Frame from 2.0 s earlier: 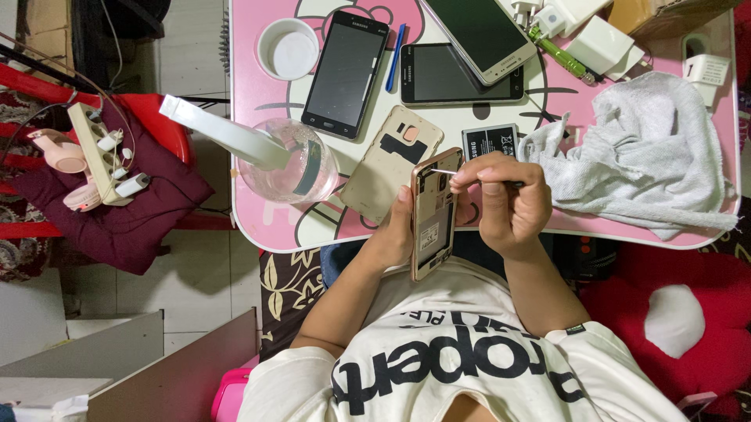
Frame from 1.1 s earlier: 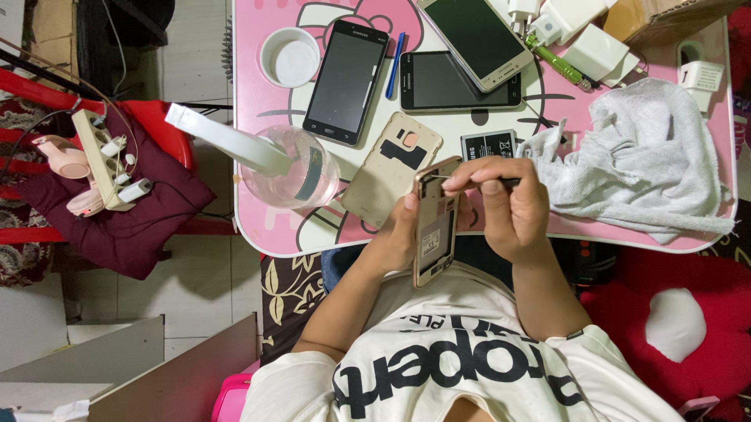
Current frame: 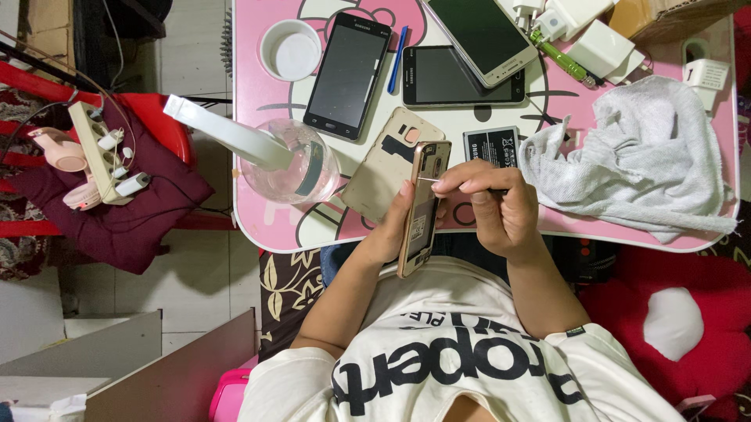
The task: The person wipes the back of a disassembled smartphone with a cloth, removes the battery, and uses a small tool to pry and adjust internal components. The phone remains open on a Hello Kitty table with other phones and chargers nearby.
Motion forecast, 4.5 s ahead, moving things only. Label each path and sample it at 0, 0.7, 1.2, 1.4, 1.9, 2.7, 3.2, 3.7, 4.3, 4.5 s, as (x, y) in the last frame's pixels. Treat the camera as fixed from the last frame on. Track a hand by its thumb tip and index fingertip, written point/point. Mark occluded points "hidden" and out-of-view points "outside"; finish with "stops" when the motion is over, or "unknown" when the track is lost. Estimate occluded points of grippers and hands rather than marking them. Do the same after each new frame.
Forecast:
gold smartphone with exposed back: (422, 209) (423, 207) (423, 208) (422, 207) (417, 201) (410, 196) (393, 176) (387, 169) stops
small black-handled screwdriver: (465, 185) (459, 196) (456, 196) (450, 205) (441, 213) (440, 230) (482, 207) (484, 197) (482, 206) (473, 211)
left hand: (402, 181)/(443, 192) (396, 180)/(444, 198) (395, 181)/(442, 200) (390, 176)/(449, 187) (378, 166)/(444, 171) (365, 161)/(442, 171) (364, 152)/(407, 124) (365, 149)/(391, 119) stops
right hand: (475, 193)/(471, 183) (470, 197)/(464, 191) (463, 201)/(457, 194) (461, 206)/(455, 201) (442, 214)/(438, 211) (436, 229)/(430, 228) (491, 202)/(485, 198) (478, 195)/(475, 190) (470, 205)/(468, 202) (466, 208)/(466, 204)

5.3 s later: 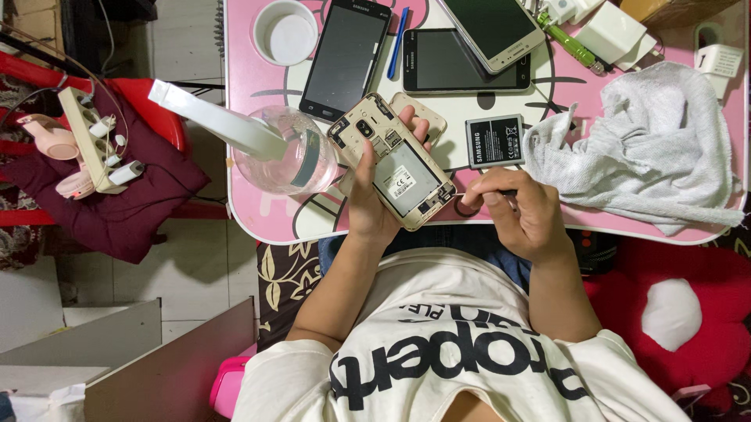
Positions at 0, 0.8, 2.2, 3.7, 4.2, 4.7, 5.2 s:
gold smartphone with exposed back: (391, 162) (398, 158) (400, 182) (402, 203) (400, 210) (412, 210) (414, 204)
small black-handled screwdriver: (490, 192) (496, 189) (503, 180) (513, 172) (509, 177) (510, 167) (506, 165)
left hand: (365, 140)/(401, 112) (414, 165)/(411, 117) (434, 205)/(414, 133) (456, 258)/(418, 143) (460, 240)/(441, 166) (462, 227)/(435, 153) (469, 222)/(436, 142)
right hand: (484, 191)/(479, 188) (490, 187)/(489, 182) (504, 176)/(506, 172) (523, 168)/(517, 161) (512, 175)/(511, 166) (514, 164)/(510, 154) (507, 164)/(502, 157)

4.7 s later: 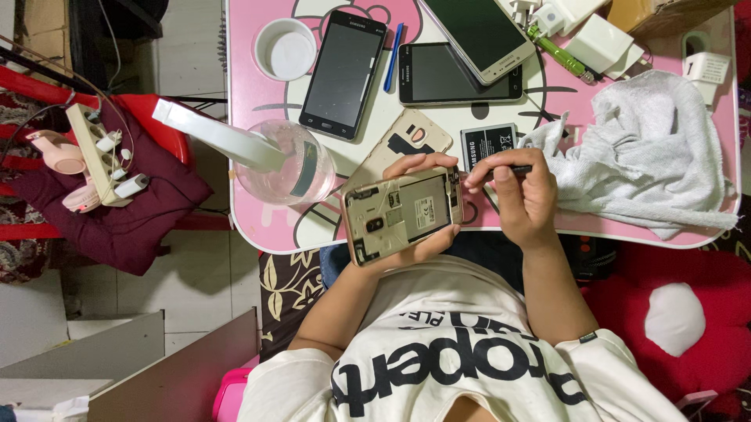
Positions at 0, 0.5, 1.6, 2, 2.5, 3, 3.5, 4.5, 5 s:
left hand: (451, 231)/(422, 160) (458, 226)/(424, 149) (455, 226)/(421, 147) (455, 227)/(422, 146) (455, 227)/(421, 147) (453, 226)/(418, 147) (451, 224)/(415, 146) (454, 230)/(417, 153) (454, 232)/(419, 155)

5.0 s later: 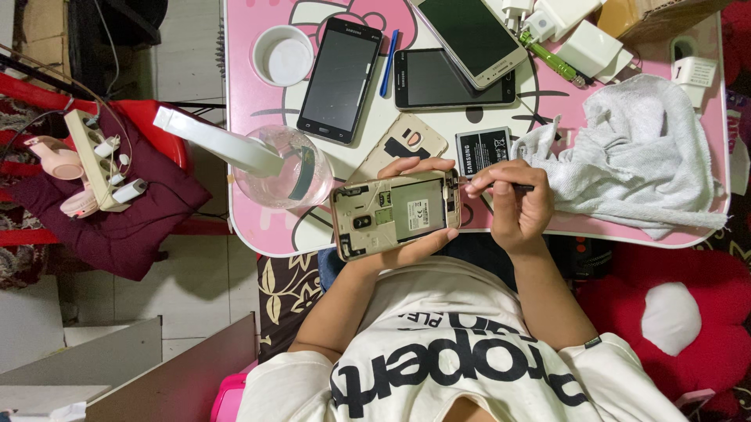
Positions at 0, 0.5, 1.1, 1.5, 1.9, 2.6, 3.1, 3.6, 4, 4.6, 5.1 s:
gold smartphone with exposed back: (395, 215) (398, 214) (397, 203) (403, 196) (400, 185) (400, 193) (400, 194) (409, 203) (402, 194) stops
small black-handled screwdriver: (496, 185) (498, 184) (497, 183) (500, 180) (493, 181) (492, 177) (496, 178) (498, 179) (492, 174) (500, 171) (495, 179)
left hand: (453, 235)/(418, 158) (452, 232)/(420, 157) (453, 217)/(416, 141) (454, 214)/(415, 137) (450, 209)/(415, 129) (450, 213)/(411, 136) (452, 212)/(409, 134) (455, 220)/(423, 143) (450, 210)/(416, 138) (454, 216)/(425, 143) (449, 212)/(418, 142)
right hand: (497, 182)/(498, 175) (500, 181)/(498, 173) (498, 179)/(499, 171) (501, 180)/(500, 173) (494, 177)/(494, 170) (490, 178)/(491, 166) (496, 176)/(498, 167) (492, 173)/(496, 165) (490, 176)/(492, 149) (494, 177)/(533, 136) (508, 176)/(517, 170)

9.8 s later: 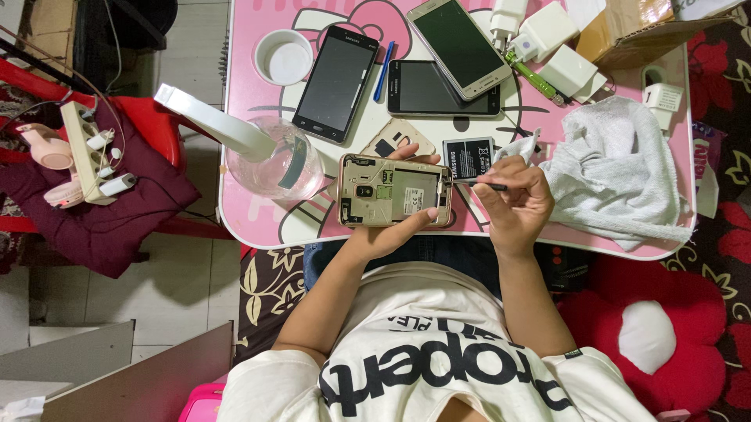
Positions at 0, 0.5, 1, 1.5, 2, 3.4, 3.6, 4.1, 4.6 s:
right hand: (479, 186)/(500, 182) (483, 180)/(496, 171) (492, 170)/(495, 154) (492, 169)/(492, 153) (488, 175)/(495, 172) (493, 184)/(500, 173) (499, 185)/(494, 173) (499, 190)/(492, 180) (481, 185)/(480, 173)

